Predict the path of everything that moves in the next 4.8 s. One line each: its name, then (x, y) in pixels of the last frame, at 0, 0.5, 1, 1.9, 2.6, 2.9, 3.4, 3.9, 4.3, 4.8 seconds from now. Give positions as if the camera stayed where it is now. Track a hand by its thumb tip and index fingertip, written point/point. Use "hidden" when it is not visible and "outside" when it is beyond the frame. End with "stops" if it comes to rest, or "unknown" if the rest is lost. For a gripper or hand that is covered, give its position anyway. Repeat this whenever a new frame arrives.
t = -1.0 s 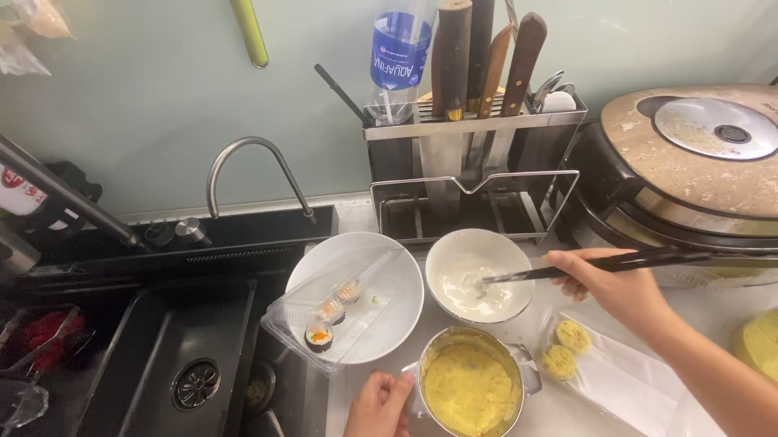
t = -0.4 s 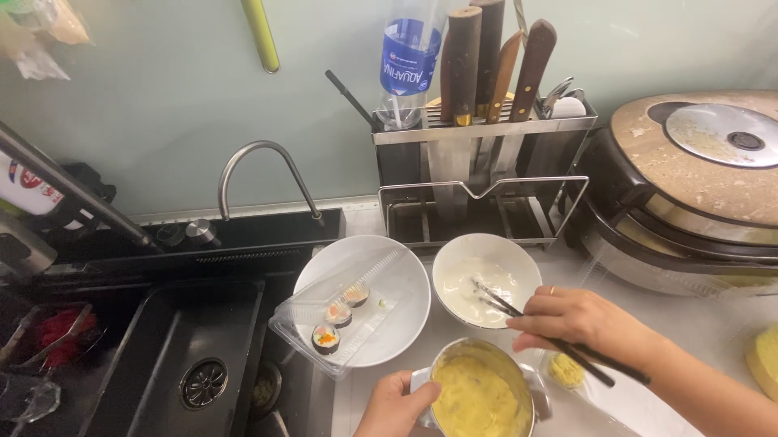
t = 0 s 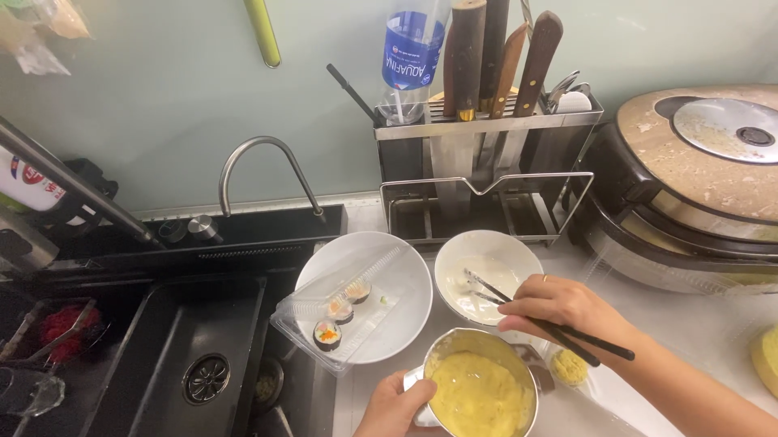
black chopsticks: (547, 318) (585, 271) (619, 269) (529, 218) (481, 223) stops
small metal pot of yellow crumbs: (480, 386) (471, 382) (474, 375) (493, 334) (469, 315) (505, 348) (510, 360) (499, 383) (488, 395) (487, 400)
batter-coated sushi piece: (470, 284) (470, 277) (490, 267) (487, 337) (465, 326) (495, 346) (487, 365) (478, 385) (471, 401) hidden
left hand: (427, 389)/(430, 380) (421, 392)/(418, 377) (430, 391)/(432, 356) (430, 340)/(428, 306) (431, 339)/(433, 301) (449, 353)/(452, 318) (470, 375)/(456, 329) (461, 402)/(445, 354) (446, 414)/(438, 371) (444, 410)/(443, 374)
right hand: (504, 327)/(504, 316) (587, 241)/(567, 265) (626, 237)/(600, 261) (538, 167)/(534, 218) (504, 236)/(520, 243) (526, 257)/(515, 255) (504, 394)/(498, 338) (505, 399)/(487, 365) (489, 395)/(467, 361) outside/(454, 396)

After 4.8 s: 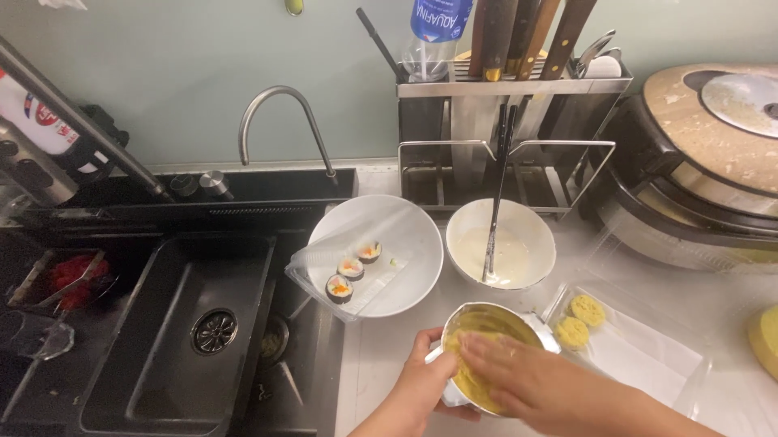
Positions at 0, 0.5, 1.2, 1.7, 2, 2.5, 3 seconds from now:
batter-coated sushi piece: hidden hidden (491, 366) (490, 364) (490, 367) (491, 373) (481, 341)
left hand: (455, 361)/(453, 331) (457, 363)/(458, 331) (453, 356)/(453, 325) (453, 353)/(453, 322) (453, 353)/(453, 323) (455, 355)/(456, 325) (477, 379)/(455, 305)
right hand: (499, 391)/(465, 349) (494, 378)/(466, 348) (505, 359)/(483, 335) (511, 384)/(488, 344) (499, 381)/(480, 350) (493, 391)/(483, 372) (485, 344)/(472, 328)

